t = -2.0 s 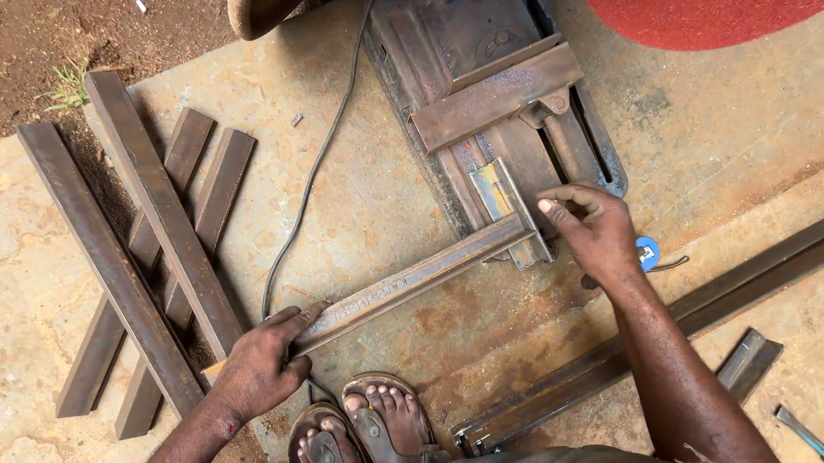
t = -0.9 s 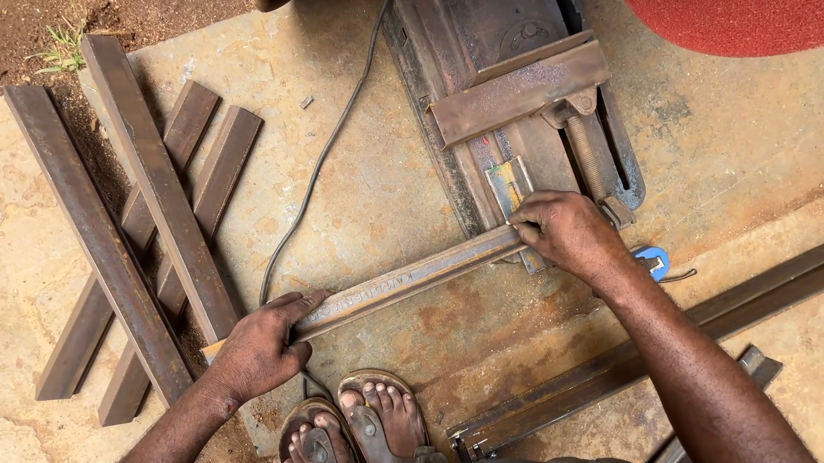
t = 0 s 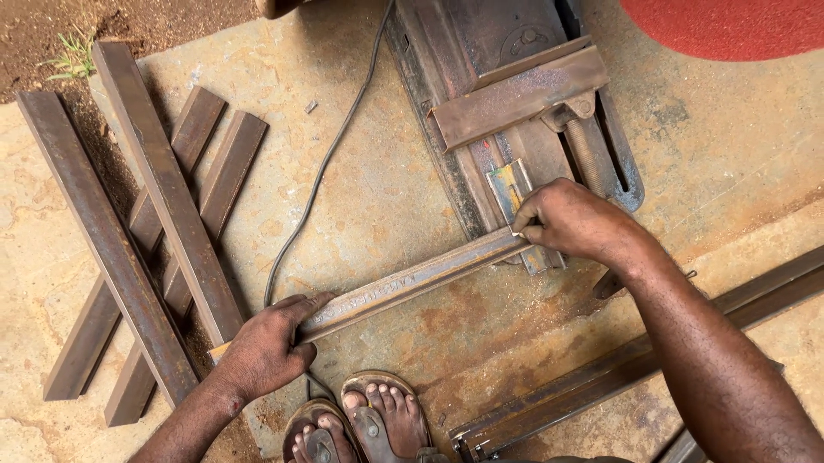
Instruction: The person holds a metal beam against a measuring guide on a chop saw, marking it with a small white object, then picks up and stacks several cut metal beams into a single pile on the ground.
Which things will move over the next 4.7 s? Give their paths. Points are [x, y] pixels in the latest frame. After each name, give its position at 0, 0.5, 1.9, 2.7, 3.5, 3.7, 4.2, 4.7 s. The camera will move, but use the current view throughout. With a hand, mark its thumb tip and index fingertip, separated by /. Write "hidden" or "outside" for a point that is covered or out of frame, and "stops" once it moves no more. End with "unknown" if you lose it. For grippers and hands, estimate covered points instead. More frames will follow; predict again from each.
rusty angle iron beam: [373, 296] [416, 250] [116, 275] [230, 255] [378, 277] [370, 279] [379, 277] [382, 275]
small white chalk piece: [515, 233] [617, 226] [578, 239] [578, 231] [558, 232] [557, 233] [535, 237] [517, 231]
left hand: [309, 353]/[332, 291] [308, 403]/[311, 340] outside/[110, 232] [216, 197]/[220, 192] [315, 282]/[333, 268] [309, 282]/[332, 267] [314, 285]/[336, 271] [317, 280]/[341, 265]
right hand: [527, 238]/[521, 230] [626, 236]/[632, 221] [582, 247]/[580, 233] [587, 234]/[585, 223] [563, 242]/[562, 230] [562, 242]/[559, 229] [547, 250]/[546, 236] [521, 243]/[528, 236]

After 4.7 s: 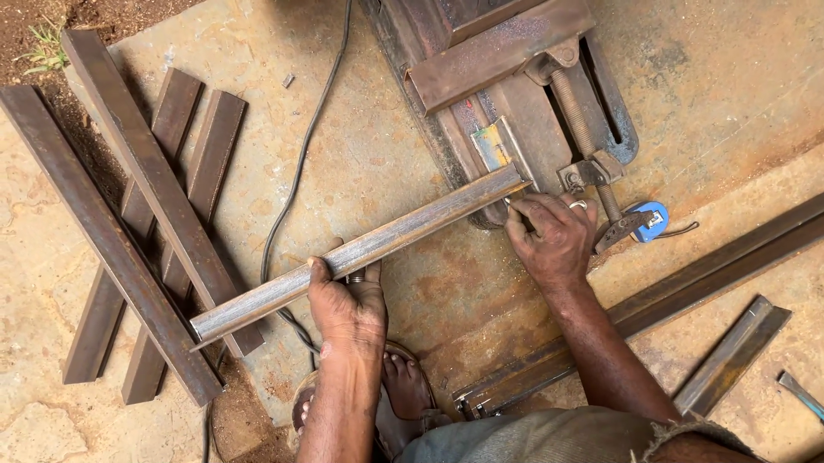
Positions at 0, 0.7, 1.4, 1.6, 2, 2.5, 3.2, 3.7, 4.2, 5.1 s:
rusty angle iron beam: [363, 251] [362, 254] [362, 257] [358, 258] [319, 246] [409, 198] stops
rusty angle iron beam: [161, 193] [161, 193] [161, 193] [161, 193] [161, 193] [161, 193] [162, 223] [276, 215] [378, 264] [371, 258]
small white chalk piece: [507, 201] [504, 206] [506, 205] [512, 202] [547, 197] [547, 202] [540, 205] [564, 177] [583, 178] [505, 187]
left hand: [309, 261]/[333, 245] [312, 266]/[334, 250] [313, 267]/[338, 250] [310, 268]/[334, 252] [279, 238]/[282, 234] [387, 162]/[377, 180] [213, 238]/[184, 249] [291, 298]/[255, 255] [357, 300]/[371, 243] [363, 293]/[376, 243]
right hand: [512, 213]/[518, 205] [505, 213]/[512, 208] [512, 212]/[516, 204] [519, 210]/[525, 205] [554, 209]/[562, 197] [553, 214]/[560, 197] [546, 214]/[551, 202] [569, 186]/[576, 172] [588, 186]/[594, 176] [510, 192]/[506, 183]

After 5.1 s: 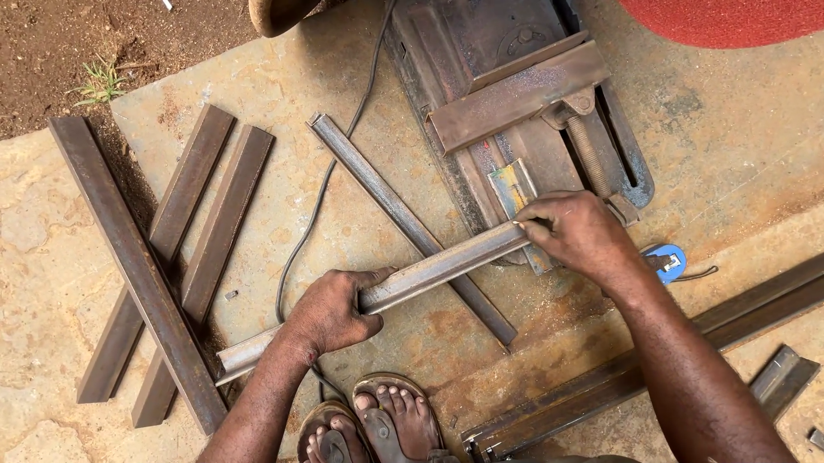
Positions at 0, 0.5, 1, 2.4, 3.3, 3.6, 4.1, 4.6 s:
rusty angle iron beam: [380, 296] [380, 294] [379, 281] [93, 275] [267, 229] [202, 300] [373, 285] [380, 287]
small white chalk piece: [518, 224] [518, 221] [618, 211] [560, 234] [561, 204] [572, 229] [561, 235] [533, 240]
left hand: [372, 325]/[388, 274] [374, 323]/[389, 271] [359, 324]/[372, 283] [7, 271]/[109, 256] [331, 217]/[323, 215] [118, 283]/[185, 253] [344, 282]/[352, 276] [353, 281]/[361, 276]
right hand: [522, 229]/[519, 220] [521, 229]/[519, 220] [637, 217]/[634, 202] [571, 243]/[568, 229] [574, 220]/[572, 213] [581, 237]/[580, 228] [569, 246]/[568, 231] [543, 242]/[543, 234]

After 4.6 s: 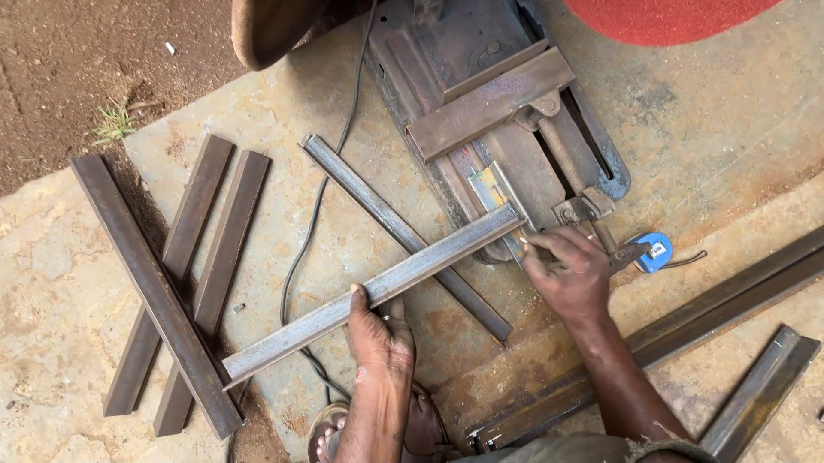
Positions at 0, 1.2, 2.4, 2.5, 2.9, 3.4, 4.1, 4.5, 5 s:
rusty angle iron beam: [406, 235] [406, 235] [406, 235] [406, 235] [401, 253] [421, 265] [432, 220] [444, 225] [444, 225]
rusty angle iron beam: [377, 291] [374, 290] [423, 232] [420, 229] [431, 238] [432, 255] [443, 215] [453, 222] [453, 222]
rusty angle iron beam: [156, 296] [156, 296] [156, 296] [156, 296] [156, 296] [156, 296] [156, 296] [156, 296] [142, 310]
small white chalk piece: [523, 240] [504, 241] [530, 245] [531, 245] [519, 249] [469, 304] [465, 305] stops
black power cord: [313, 221] [313, 221] [313, 221] [313, 221] [313, 221] [313, 221] [307, 228] [266, 178] [283, 211]
left hand: [355, 288]/[363, 284] [352, 287]/[362, 283] [399, 208]/[377, 207] [401, 204]/[375, 203] [397, 202]/[367, 210] [415, 233]/[387, 231] [315, 215]/[304, 210] [278, 170]/[278, 172] [193, 268]/[115, 258]
right hand: [533, 241]/[532, 234] [505, 248]/[511, 243] [537, 256]/[545, 243] [538, 254]/[547, 243] [529, 262]/[533, 246] [475, 304]/[473, 293] [472, 311]/[467, 297] stops

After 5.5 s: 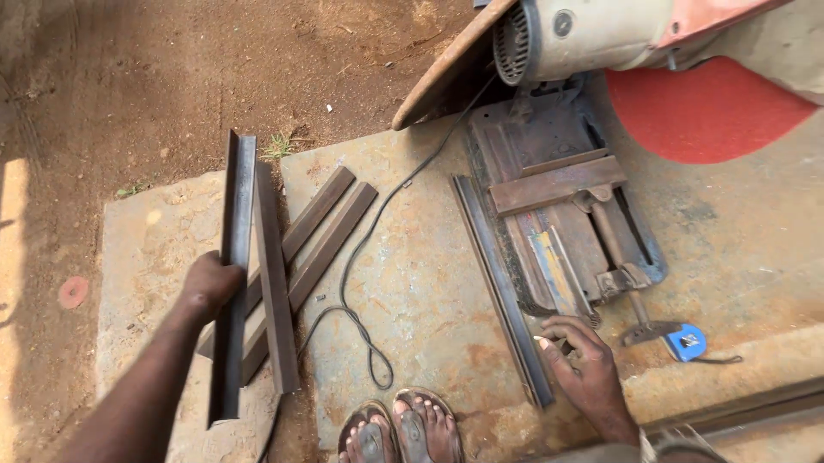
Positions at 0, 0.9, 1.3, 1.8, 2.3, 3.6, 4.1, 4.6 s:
rusty angle iron beam: [232, 278] [440, 292] [449, 292] [446, 297] [446, 296] [445, 280] stops
small white chalk piece: [538, 338] [613, 271] [608, 273] [578, 285] [573, 282] [637, 274] [619, 282] [583, 282]
left hand: [238, 275]/[230, 275] [452, 325]/[469, 295] [468, 325]/[479, 296] [468, 329]/[479, 299] [469, 327]/[480, 297] [422, 286]/[435, 287] [437, 289]/[447, 290] [437, 286]/[447, 289]
right hand: [548, 345]/[549, 334] [623, 273]/[620, 266] [612, 275]/[610, 275] [583, 289]/[583, 283] [574, 286]/[573, 278] [645, 275]/[643, 268] [624, 291]/[622, 281] [593, 286]/[590, 276]

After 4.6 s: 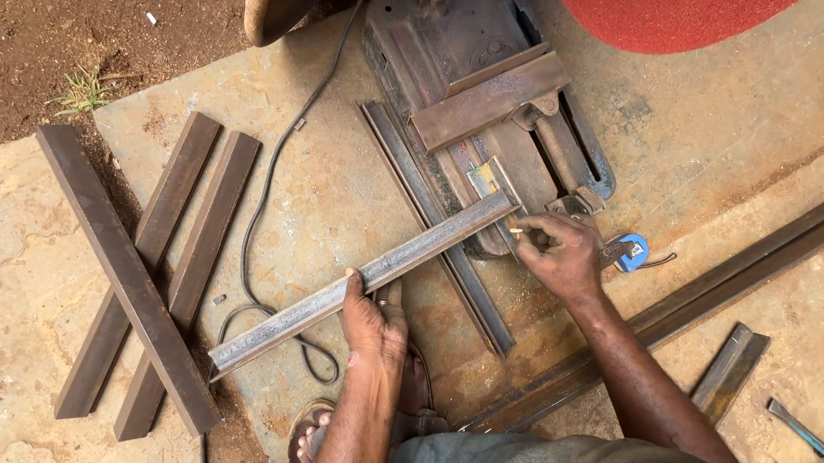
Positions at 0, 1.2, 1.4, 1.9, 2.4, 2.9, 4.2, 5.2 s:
rusty angle iron beam: [366, 279] [365, 278] [365, 277] [362, 279] [402, 266] [408, 272] stops
rusty angle iron beam: [127, 279] [127, 279] [127, 279] [127, 279] [127, 279] [127, 279] [366, 279] [357, 286]
small white chalk piece: [515, 230] [497, 227] [498, 225] [555, 216] [517, 257] [537, 255] [560, 216] [483, 208]
left hand: [350, 272]/[363, 268] [350, 273]/[361, 272] [350, 273]/[360, 271] [352, 274]/[366, 270] [397, 259]/[379, 243] [210, 288]/[111, 280] [331, 318]/[340, 273] [331, 323]/[339, 278]
right hand: [527, 233]/[522, 222] [500, 231]/[504, 226] [503, 228]/[507, 224] [564, 224]/[569, 216] [525, 264]/[527, 249] [548, 260]/[552, 249] [569, 222]/[569, 214] [486, 211]/[488, 201]

